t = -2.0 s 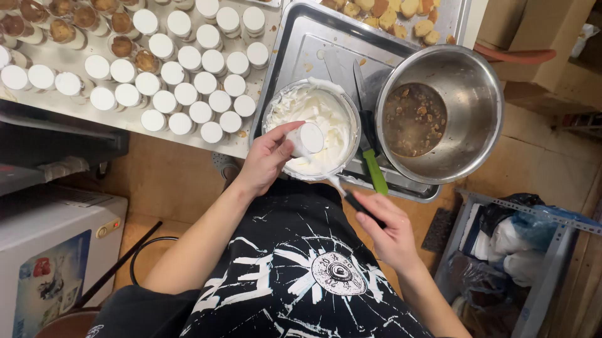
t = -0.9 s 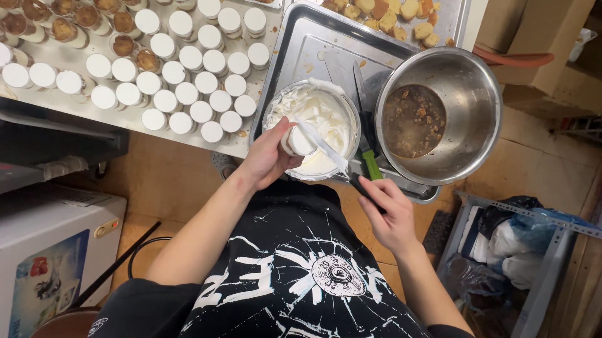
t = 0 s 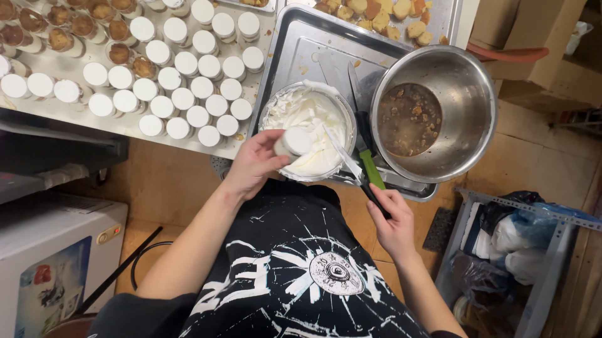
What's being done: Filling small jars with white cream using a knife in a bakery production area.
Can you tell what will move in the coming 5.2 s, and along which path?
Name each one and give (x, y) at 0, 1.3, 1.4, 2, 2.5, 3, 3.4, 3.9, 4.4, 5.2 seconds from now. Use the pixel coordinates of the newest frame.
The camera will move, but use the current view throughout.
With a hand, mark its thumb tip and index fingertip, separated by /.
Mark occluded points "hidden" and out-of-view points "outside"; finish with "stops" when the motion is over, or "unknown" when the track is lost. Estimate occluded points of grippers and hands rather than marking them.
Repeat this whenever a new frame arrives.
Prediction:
black-handled knife: (357, 173) (340, 175) (336, 176) (338, 173) (334, 182) (360, 177) (361, 196) (399, 187) (416, 183) (379, 154)
small layered dessert jar: (293, 143) (293, 154) (297, 150) (303, 152) (301, 151) (285, 149) (258, 144) (274, 79) outside (91, 82)
left hand: (286, 160)/(287, 134) (274, 145)/(290, 142) (280, 149)/(289, 137) (296, 173)/(287, 144) (291, 169)/(287, 142) (286, 173)/(278, 129) (267, 166)/(251, 123) (275, 102)/(257, 51) (210, 13)/outside (103, 97)/(73, 52)
right hand: (370, 203)/(371, 185) (364, 206)/(354, 186) (360, 208)/(351, 189) (359, 208)/(351, 187) (352, 214)/(350, 194) (368, 203)/(370, 186) (372, 223)/(371, 210) (392, 222)/(403, 209) (395, 221)/(410, 209) (364, 191)/(378, 176)

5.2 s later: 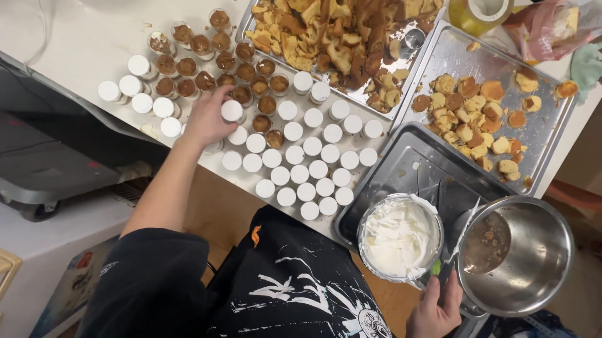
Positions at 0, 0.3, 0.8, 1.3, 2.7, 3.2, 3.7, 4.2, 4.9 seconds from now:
black-handled knife: (455, 252) (454, 248) (455, 243) (457, 261) (426, 251) (441, 263) (447, 276) (455, 300) (470, 322)
small layered dessert jar: (232, 112) (234, 114) (248, 105) stops
small layered dessert jar: (166, 87) (166, 87) (166, 87) (146, 79) (376, 264) (379, 247) (442, 266) (436, 257) (429, 265)
left hand: (235, 125)/(231, 87) (234, 131)/(228, 86) (178, 104)/(155, 68) (156, 87)/(127, 66) (360, 268)/(343, 229) (371, 252)/(359, 212) (428, 278)/(423, 232) (425, 271)/(419, 225) (412, 283)/(418, 238)
right hand: (432, 280)/(448, 271) (430, 279)/(447, 269) (431, 277)/(446, 268) (442, 298)/(454, 285) (443, 256)/(433, 250) (473, 296)/(460, 278) (444, 312)/(459, 303) outside/(473, 333) outside

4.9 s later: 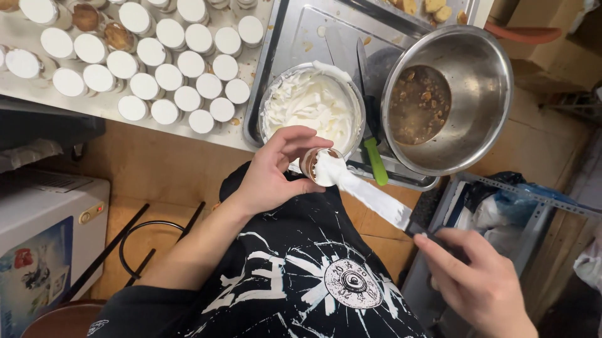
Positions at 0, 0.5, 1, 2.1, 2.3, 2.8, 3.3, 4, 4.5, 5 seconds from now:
black-handled knife: (395, 213) (386, 178) (327, 169) (387, 219) (392, 226) (395, 217) (386, 220) (382, 216) (383, 230) (390, 232)
small layered dessert jar: (320, 165) (279, 144) (262, 136) (318, 171) (319, 172) (316, 168) (320, 170) (320, 163) (323, 175) (322, 181)
left hand: (321, 192)/(314, 137) (286, 169)/(267, 119) (270, 157)/(244, 110) (309, 194)/(319, 127) (311, 198)/(319, 128) (327, 192)/(307, 140) (328, 194)/(309, 142) (329, 185)/(306, 137) (319, 202)/(315, 157) (311, 207)/(318, 162)
right hand: (429, 257)/(418, 238) (412, 217)/(407, 189) (360, 183)/(345, 171) (415, 261)/(414, 244) (426, 269)/(423, 252) (417, 264)/(423, 249) (409, 267)/(413, 250) (406, 268)/(411, 248) (411, 276)/(412, 258) (418, 276)/(418, 260)

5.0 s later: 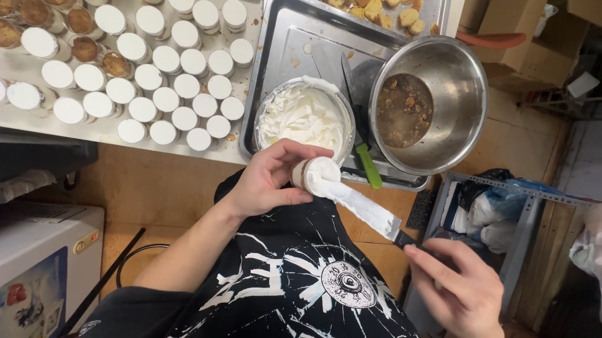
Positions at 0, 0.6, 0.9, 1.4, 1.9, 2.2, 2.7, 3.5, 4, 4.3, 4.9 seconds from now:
black-handled knife: (384, 222) (410, 225) (376, 201) (368, 203) (352, 195) (378, 200) (352, 196) (370, 225) (365, 213) (355, 194) (360, 199)
small layered dessert jar: (316, 176) (314, 171) (322, 175) (315, 157) (283, 137) (292, 142) (296, 157) (297, 154) (287, 149) (304, 157) (308, 158)
left hand: (307, 201)/(311, 158) (299, 186)/(313, 150) (299, 177)/(323, 152) (297, 159)/(311, 141) (266, 143)/(274, 126) (271, 135)/(288, 128) (286, 130)/(304, 143) (288, 122)/(305, 136) (279, 117)/(301, 133) (290, 124)/(306, 141) (295, 128)/(308, 148)
right hand: (414, 262)/(411, 245) (439, 266)/(444, 251) (396, 245)/(402, 227) (390, 247)/(390, 222) (361, 224)/(361, 210) (389, 234)/(389, 215) (377, 224)/(359, 210) (392, 248)/(384, 231) (382, 238)/(373, 220) (375, 230)/(379, 209) (374, 240)/(379, 220)

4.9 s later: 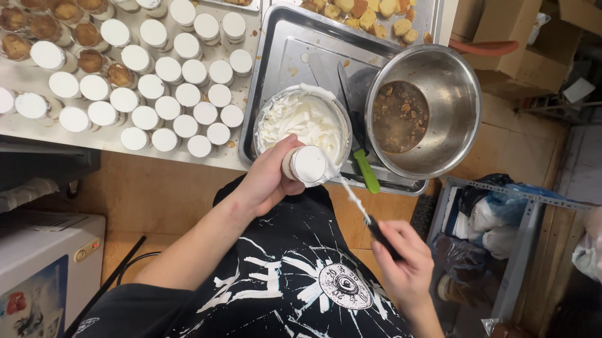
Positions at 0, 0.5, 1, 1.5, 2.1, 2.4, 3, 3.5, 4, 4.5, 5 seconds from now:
black-handled knife: (357, 204) (370, 204) (331, 227) (349, 187) (350, 191) (364, 185) (340, 189) (352, 194) (357, 209) (346, 182) (364, 179)
small layered dessert jar: (306, 164) (304, 166) (304, 162) (317, 154) (313, 156) (307, 155) (302, 168) (298, 172) (286, 153) (310, 154) (311, 144)
left hand: (292, 136)/(305, 154) (292, 136)/(309, 153) (289, 135)/(306, 148) (306, 170)/(301, 139) (303, 176)/(297, 145) (281, 147)/(303, 140) (291, 138)/(307, 157) (294, 145)/(303, 169) (279, 129)/(297, 152) (287, 134)/(309, 142) (282, 136)/(302, 133)
right hand: (371, 244)/(376, 224) (381, 242)/(388, 226) (361, 259)/(362, 240) (364, 225)/(362, 199) (373, 229)/(363, 205) (382, 223)/(374, 198) (366, 225)/(357, 201) (371, 234)/(368, 208) (369, 241)/(373, 227) (356, 227)/(361, 206) (372, 225)/(372, 199)

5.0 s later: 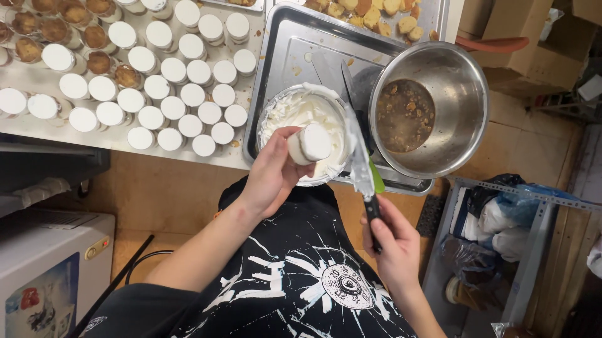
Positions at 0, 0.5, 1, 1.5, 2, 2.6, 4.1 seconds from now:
black-handled knife: (364, 178) (355, 185) (345, 183) (354, 178) (362, 194) (354, 204) (306, 150)
small layered dessert jar: (309, 145) (311, 153) (311, 151) (306, 153) (301, 142) (301, 151) (56, 97)
left hand: (281, 136)/(301, 134) (299, 168)/(305, 134) (316, 174)/(299, 143) (311, 169)/(289, 150) (306, 164)/(279, 141) (308, 169)/(290, 134) (64, 115)/(39, 97)
right hand: (373, 224)/(373, 198) (376, 226)/(372, 199) (367, 220)/(358, 196) (364, 220)/(366, 194) (372, 236)/(376, 217) (369, 249)/(370, 224) (309, 196)/(315, 169)

